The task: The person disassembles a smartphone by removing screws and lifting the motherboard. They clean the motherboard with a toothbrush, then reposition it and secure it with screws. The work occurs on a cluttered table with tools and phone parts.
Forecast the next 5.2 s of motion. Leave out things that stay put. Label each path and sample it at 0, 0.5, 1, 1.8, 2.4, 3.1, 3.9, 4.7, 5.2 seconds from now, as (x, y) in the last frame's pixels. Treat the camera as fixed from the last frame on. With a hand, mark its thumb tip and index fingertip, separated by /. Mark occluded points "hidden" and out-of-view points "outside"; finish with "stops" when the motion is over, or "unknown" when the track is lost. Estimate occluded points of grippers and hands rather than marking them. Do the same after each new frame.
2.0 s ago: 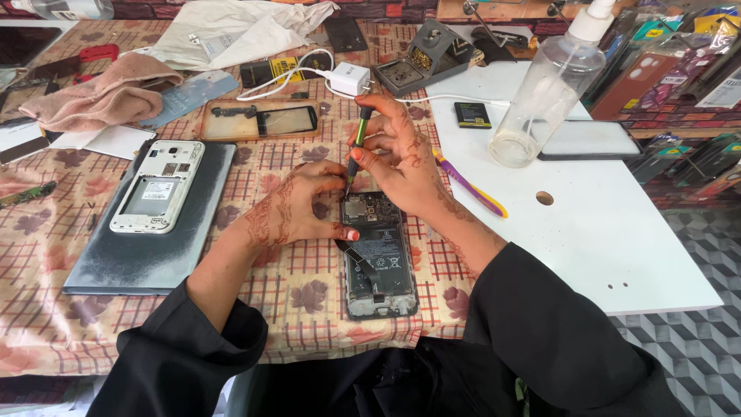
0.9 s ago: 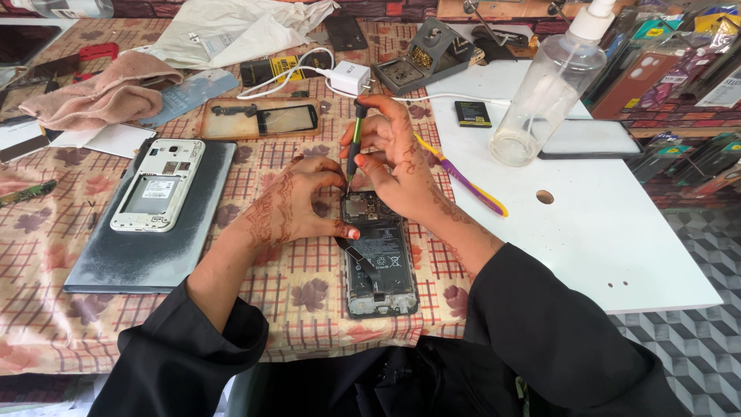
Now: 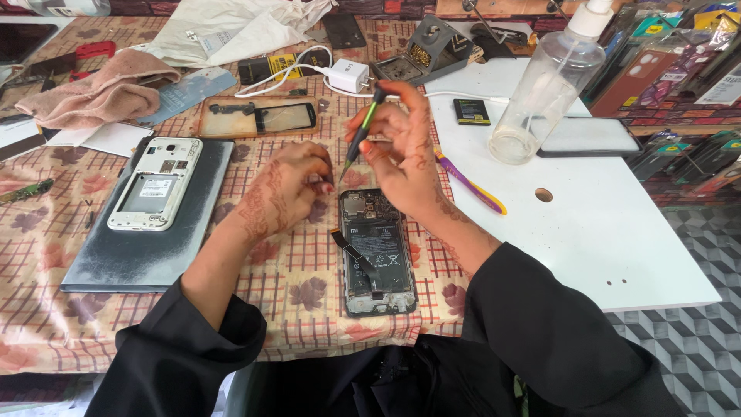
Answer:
green and black screwdriver: (361, 132) (366, 129) (372, 131) (387, 137) (397, 136) (389, 116) (376, 151) (376, 151) (388, 137)
phone motherboard: (368, 205) (368, 205) (368, 205) (368, 205) (368, 205) (368, 204) (340, 150) (337, 154) (344, 150)
opened black smartphone: (376, 253) (376, 253) (376, 253) (376, 253) (376, 253) (376, 253) (376, 253) (371, 224) (371, 199)
left hand: (312, 190)/(327, 179) (290, 184)/(309, 174) (296, 186)/(317, 169) (356, 259)/(361, 192) (353, 259)/(359, 196) (355, 242)/(363, 195) (327, 172)/(322, 131) (317, 148)/(318, 128) (331, 167)/(329, 129)
right hand: (357, 140)/(379, 74) (362, 137)/(387, 73) (373, 146)/(368, 84) (379, 136)/(390, 61) (390, 120)/(418, 64) (371, 118)/(394, 56) (366, 151)/(368, 143) (347, 169)/(357, 143) (356, 140)/(369, 116)

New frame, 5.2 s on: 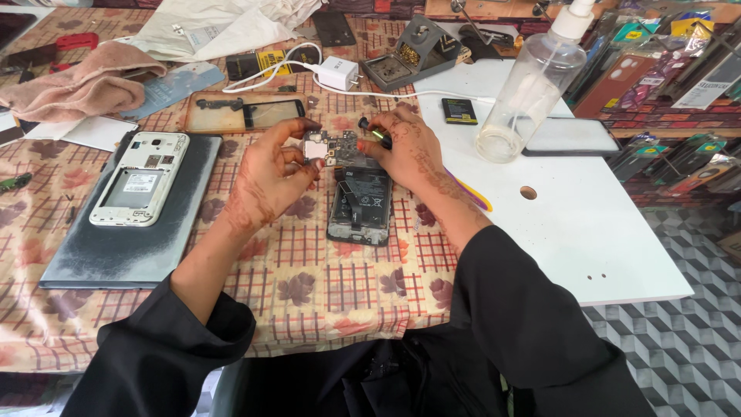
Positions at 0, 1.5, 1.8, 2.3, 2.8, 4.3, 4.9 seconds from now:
green and black screwdriver: (376, 133) (401, 133) stops
phone motherboard: (333, 148) (356, 228) (354, 231) (359, 229) (360, 229) (361, 249) (354, 214)
opened black smartphone: (360, 197) (366, 164) stops
yellow and purple toothbrush: (474, 195) (413, 140) (383, 134) (431, 174) (432, 194) (420, 153) (429, 197)
left hand: (320, 165)/(318, 127) (348, 242)/(349, 219) (344, 258)/(351, 217) (349, 255)/(351, 220) (346, 256)/(350, 227) (339, 256)/(345, 218) (339, 234)/(346, 206)
right hand: (345, 138)/(358, 115) (374, 123)/(369, 110) (358, 136)/(342, 107) (421, 189)/(406, 178) (420, 215)/(406, 203) (417, 164)/(407, 142) (413, 211)/(412, 202)

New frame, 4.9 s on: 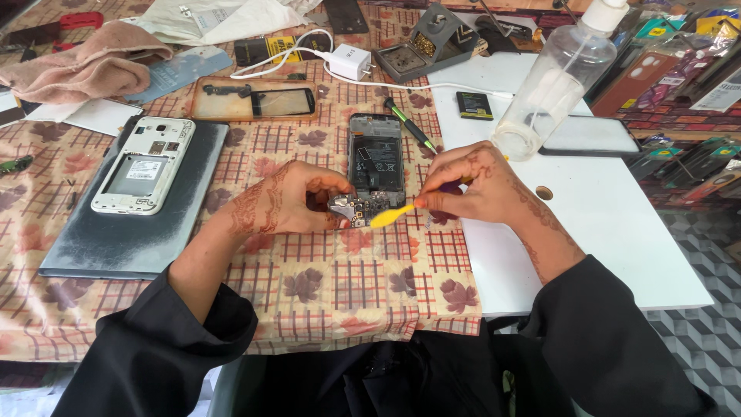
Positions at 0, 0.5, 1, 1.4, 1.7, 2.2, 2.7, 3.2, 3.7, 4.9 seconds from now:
yellow and purple toothbrush: (440, 193) (415, 202) (427, 195) (429, 198) (427, 196) (415, 199) (415, 188) (426, 189) (429, 174) (440, 171)
left hand: (344, 228)/(352, 199) (341, 215)/(351, 199) (347, 217)/(357, 201) (353, 221)/(360, 203) (352, 213)/(358, 200) (348, 197)/(355, 203) (345, 201)/(353, 200) (347, 202)/(353, 203) (349, 201)/(349, 204) (342, 225)/(360, 203)
right hand: (421, 207)/(420, 198) (395, 224)/(395, 205) (407, 220)/(410, 197) (410, 223)/(414, 199) (406, 224)/(409, 197) (391, 225)/(407, 201) (388, 212)/(403, 193) (403, 212)/(426, 194) (404, 187)/(419, 176) (412, 188)/(431, 176)

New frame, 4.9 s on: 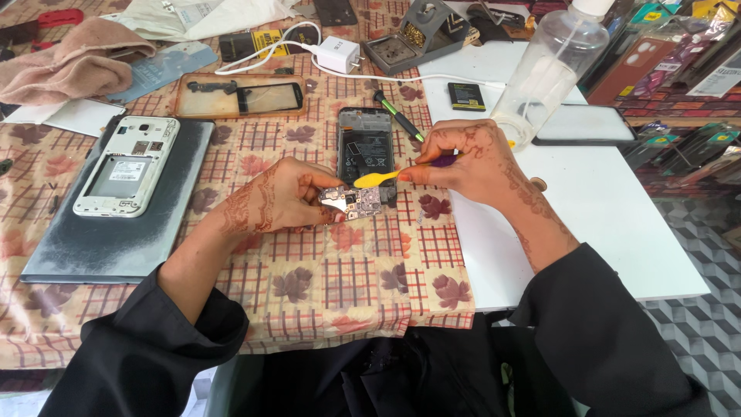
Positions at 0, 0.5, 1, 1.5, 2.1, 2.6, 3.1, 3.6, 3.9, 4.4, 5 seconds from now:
phone motherboard: (352, 202) (350, 201) (353, 207) (350, 191) (349, 186) (358, 190) (361, 189) (356, 206) (358, 216) stops
yellow and purple toothbrush: (434, 164) (442, 160) (435, 184) (430, 182) (429, 174) (425, 162) (427, 142) (425, 151) (424, 174) (412, 192) (429, 195)
left hand: (336, 222)/(355, 199) (335, 219)/(350, 199) (334, 228)/(346, 205) (336, 203)/(330, 188) (341, 195)/(345, 179) (330, 192)/(338, 172) (330, 190)/(340, 173) (325, 200)/(339, 189) (324, 204)/(346, 183) (326, 214)/(350, 189) (330, 207)/(350, 189)
right hand: (406, 182)/(425, 170) (417, 175)/(434, 163) (415, 207)/(426, 192) (408, 208)/(423, 191) (407, 196)/(422, 184) (414, 170)/(417, 163) (418, 147)/(422, 136) (414, 156)/(417, 148) (412, 182)/(415, 175) (398, 208)/(400, 196) (418, 209)/(421, 201)

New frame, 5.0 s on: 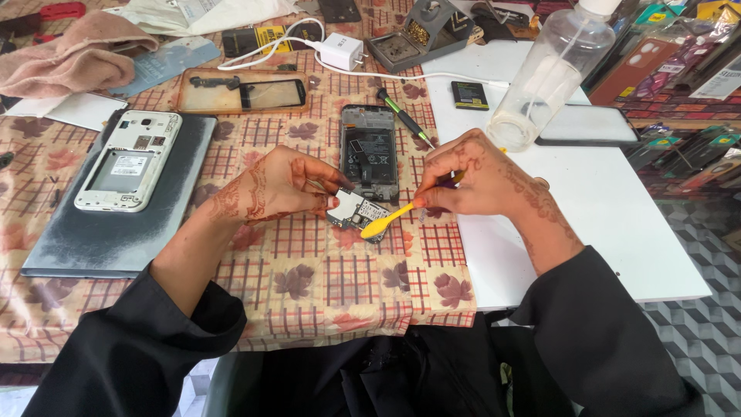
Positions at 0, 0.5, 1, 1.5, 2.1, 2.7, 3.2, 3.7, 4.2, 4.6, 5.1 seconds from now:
phone motherboard: (359, 214) (359, 214) (358, 215) (355, 215) (359, 214) (349, 199) (312, 134) (311, 140) (329, 152) (354, 173) (366, 165)
opened black smartphone: (369, 152) (369, 152) (369, 152) (369, 152) (369, 152) (369, 152) (368, 158) (372, 209) (374, 237) stops
yellow and purple toothbrush: (431, 193) (436, 198) (419, 192) (447, 171) (411, 169) (463, 168) (438, 129) stops
left hand: (331, 205)/(351, 187) (328, 206)/(349, 189) (325, 206)/(348, 188) (324, 206)/(341, 189) (328, 216)/(353, 176) (329, 206)/(347, 188) (303, 136)/(304, 136) (291, 133)/(297, 131) (311, 151)/(317, 141) (330, 179)/(343, 166) (333, 166)/(337, 154)
right hand: (419, 207)/(422, 199) (428, 212)/(427, 206) (412, 204)/(408, 193) (428, 185)/(436, 176) (393, 178)/(399, 167) (454, 140)/(465, 138) (385, 225)/(369, 174) (387, 228)/(382, 212) (385, 213)/(377, 201) (386, 189)/(374, 147) (395, 175)/(384, 143)

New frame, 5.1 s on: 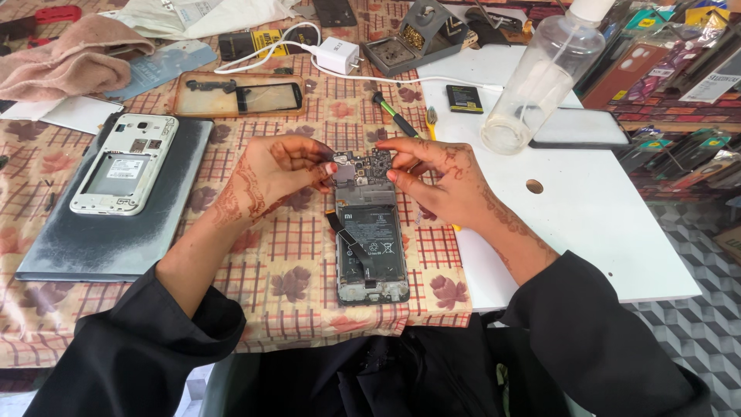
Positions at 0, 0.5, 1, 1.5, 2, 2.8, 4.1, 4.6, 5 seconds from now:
phone motherboard: (362, 168) (364, 177) (276, 163) (311, 193) (314, 193) (310, 203) (304, 204) (312, 206) (314, 205)
opened black smartphone: (370, 241) (370, 241) (370, 241) (370, 241) (370, 241) (372, 224) stops
yellow and purple toothbrush: (433, 127) (433, 127) (444, 166) (414, 158) (422, 171) (433, 164) (410, 171) (436, 150) (401, 164)
left hand: (329, 169)/(333, 157) (330, 173)/(335, 163) (289, 129)/(297, 130) (339, 256)/(337, 156) (342, 256)/(333, 159) (333, 252)/(334, 220) (333, 254)/(325, 226) (340, 248)/(316, 223) (342, 245)/(323, 219)
right hand: (391, 177)/(380, 146) (391, 171)/(387, 155) (434, 170)/(449, 137) (419, 156)/(415, 141) (409, 177)/(411, 169) (416, 171)/(418, 161) (391, 183)/(391, 173) (425, 165)/(429, 151) (383, 173)/(382, 159)

